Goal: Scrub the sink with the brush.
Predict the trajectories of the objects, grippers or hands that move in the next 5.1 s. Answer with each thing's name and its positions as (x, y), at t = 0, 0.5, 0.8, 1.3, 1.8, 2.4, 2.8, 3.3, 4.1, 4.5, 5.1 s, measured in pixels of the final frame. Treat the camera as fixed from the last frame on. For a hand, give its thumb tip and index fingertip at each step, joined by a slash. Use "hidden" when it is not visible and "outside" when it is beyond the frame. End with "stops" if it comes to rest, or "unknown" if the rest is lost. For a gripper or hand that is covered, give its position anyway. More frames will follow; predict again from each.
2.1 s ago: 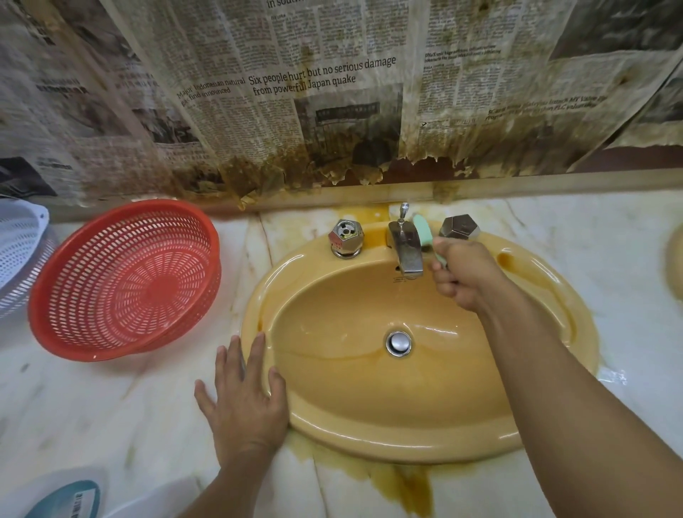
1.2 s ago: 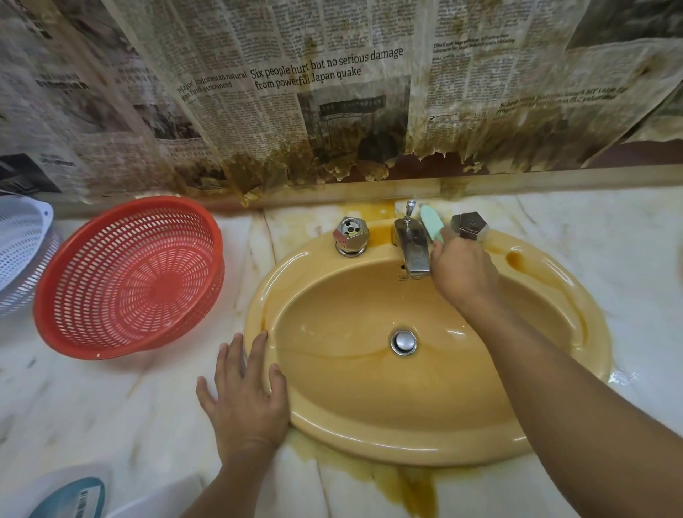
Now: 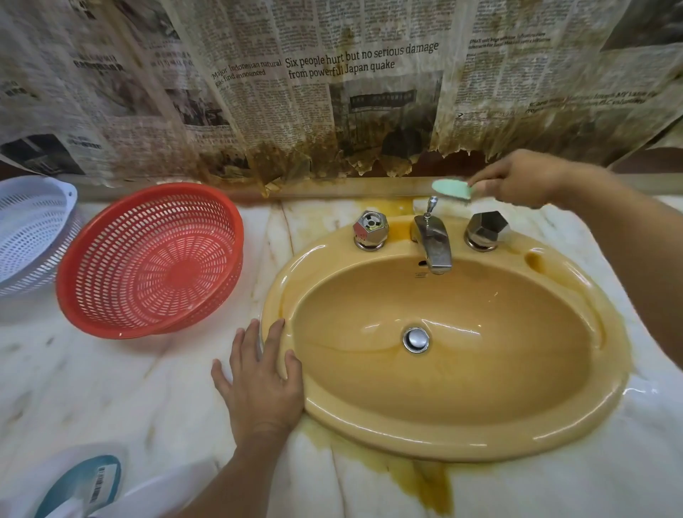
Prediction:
mint green scrub brush: (457, 190) (442, 209) (425, 207) (464, 265) (416, 257) (465, 260) (483, 230) (446, 240) (406, 208) (399, 225) (400, 212)
right hand: (475, 186)/(468, 186) (470, 200)/(454, 206) (444, 204)/(439, 206) (469, 275)/(460, 258) (443, 267)/(432, 264) (475, 268)/(464, 251) (512, 219)/(501, 220) (473, 228)/(460, 231) (422, 238)/(405, 227) (395, 254)/(398, 240) (395, 237)/(397, 231)

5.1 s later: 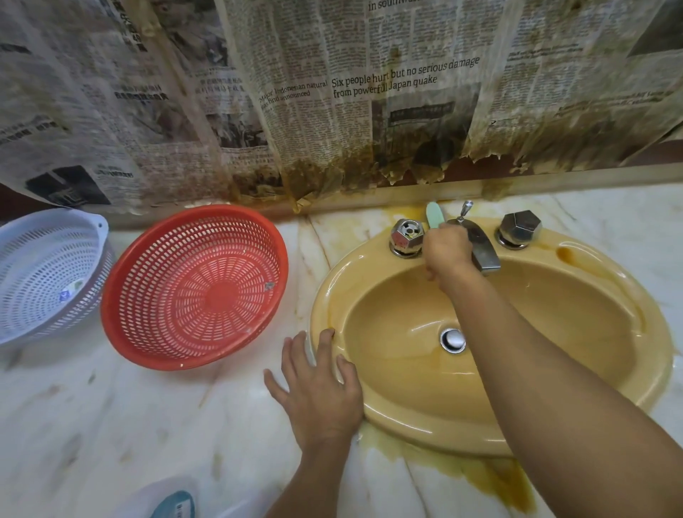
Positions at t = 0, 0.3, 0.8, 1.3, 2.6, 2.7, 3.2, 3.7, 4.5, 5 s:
mint green scrub brush: (435, 218) (440, 242) (432, 243) (433, 250) (428, 224) (416, 233) (429, 232) (396, 252) (401, 216) (432, 207)
right hand: (435, 243)/(432, 236) (441, 266)/(442, 245) (437, 263)/(424, 253) (441, 267)/(425, 260) (443, 235)/(436, 217) (431, 243)/(420, 228) (449, 236)/(431, 235) (412, 266)/(404, 244) (418, 223)/(409, 211) (453, 202)/(447, 205)

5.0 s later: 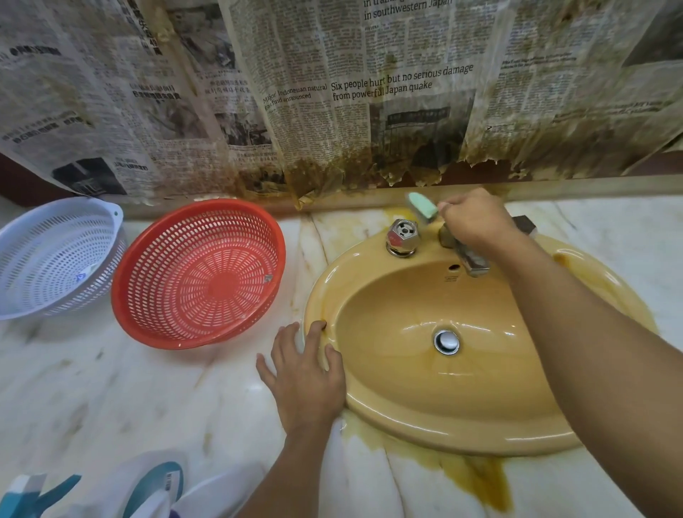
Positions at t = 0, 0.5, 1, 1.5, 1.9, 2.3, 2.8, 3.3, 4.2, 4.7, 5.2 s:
mint green scrub brush: (426, 208) (425, 246) (433, 225) (431, 232) (390, 278) (343, 291) (364, 275) (339, 300) (336, 338) (352, 272) (373, 253)
left hand: (327, 349)/(320, 326) (326, 350)/(320, 326) (326, 349)/(321, 327) (326, 349)/(320, 326) (324, 345)/(304, 311) (315, 376)/(299, 344) (320, 389)/(312, 356) (319, 391)/(311, 359) stops
right hand: (446, 203)/(441, 207) (425, 259)/(424, 260) (434, 245)/(435, 244) (426, 251)/(430, 246) (399, 284)/(394, 277) (361, 299)/(351, 289) (382, 282)/(372, 272) (356, 307)/(345, 297) (355, 332)/(343, 330) (366, 283)/(356, 277) (386, 260)/(379, 256)

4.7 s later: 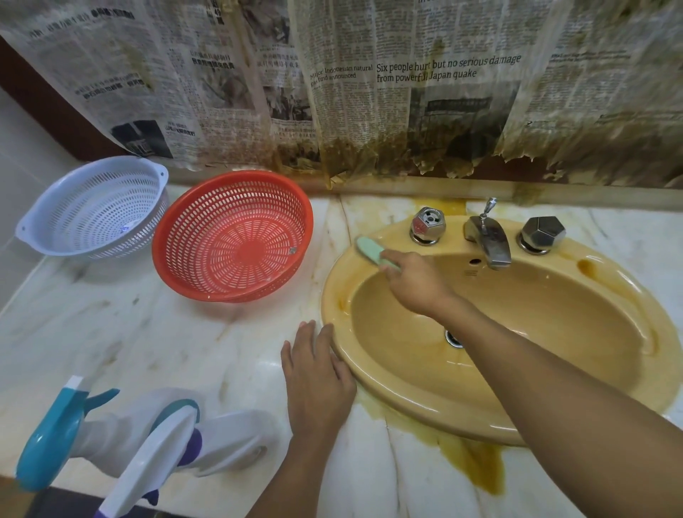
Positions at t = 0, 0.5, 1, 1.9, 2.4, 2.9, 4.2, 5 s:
mint green scrub brush: (375, 252) (397, 236) (400, 237) (401, 230) (370, 250) (350, 303) (409, 407) (411, 412)
left hand: (330, 359)/(327, 330) (330, 362)/(327, 331) (326, 358)/(327, 330) (321, 373)/(317, 343) (322, 372)/(317, 343) (319, 377)/(313, 350) (323, 386)/(334, 347) (345, 391)/(333, 349)
right hand: (386, 264)/(377, 257) (408, 244)/(402, 241) (412, 247)/(405, 244) (409, 242)/(410, 241) (382, 260)/(375, 256) (370, 311)/(359, 301) (419, 437)/(419, 410) (424, 444)/(424, 416)

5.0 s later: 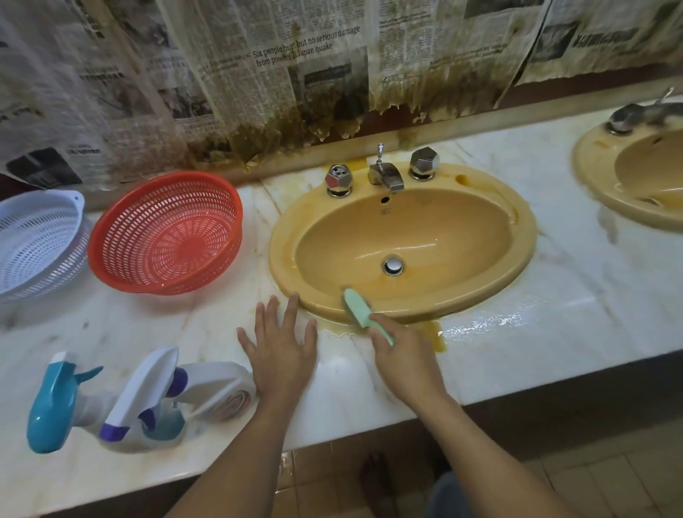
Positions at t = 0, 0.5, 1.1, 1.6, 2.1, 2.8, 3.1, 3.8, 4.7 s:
mint green scrub brush: (362, 312) (361, 312) (442, 328) (448, 323) (442, 325) (495, 286) (455, 302) (519, 289) (552, 239)
left hand: (309, 322)/(289, 295) (297, 324)/(288, 296) (307, 324)/(298, 294) (306, 324)/(299, 295) (316, 324)/(301, 296) (391, 315)/(371, 297) (403, 322)/(378, 299) (424, 318)/(395, 294) (435, 320)/(406, 290)
right hand: (377, 328)/(373, 312) (373, 329)/(370, 313) (469, 341)/(454, 319) (477, 329)/(460, 315) (472, 336)/(451, 318) (510, 305)/(502, 290) (469, 320)/(462, 299) (511, 305)/(497, 301) (558, 257)/(544, 248)

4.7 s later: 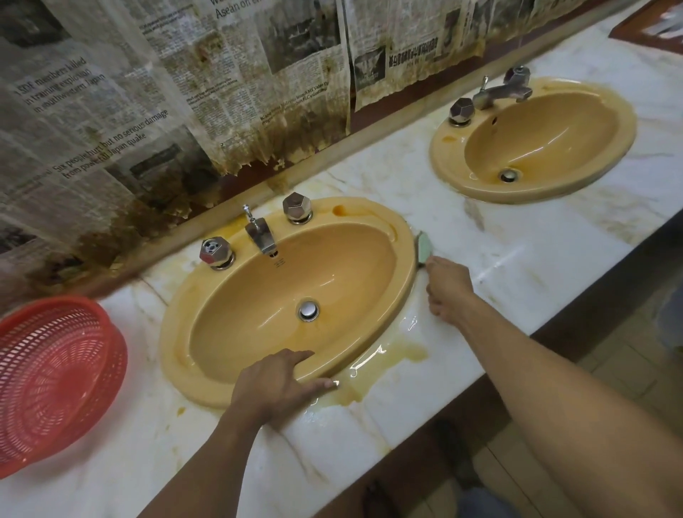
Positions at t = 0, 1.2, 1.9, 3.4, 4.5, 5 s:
mint green scrub brush: (424, 251) (435, 238) (421, 237) (385, 206) (422, 229) (392, 202)
left hand: (337, 378)/(312, 347) (305, 337)/(305, 348) (299, 341)/(304, 348) (311, 351)/(306, 364) (307, 349)/(306, 363) (304, 350)/(305, 363)
right hand: (434, 267)/(421, 261) (451, 247)/(439, 240) (438, 246)/(426, 239) (397, 209)/(388, 207) (441, 235)/(429, 233) (406, 206)/(399, 203)

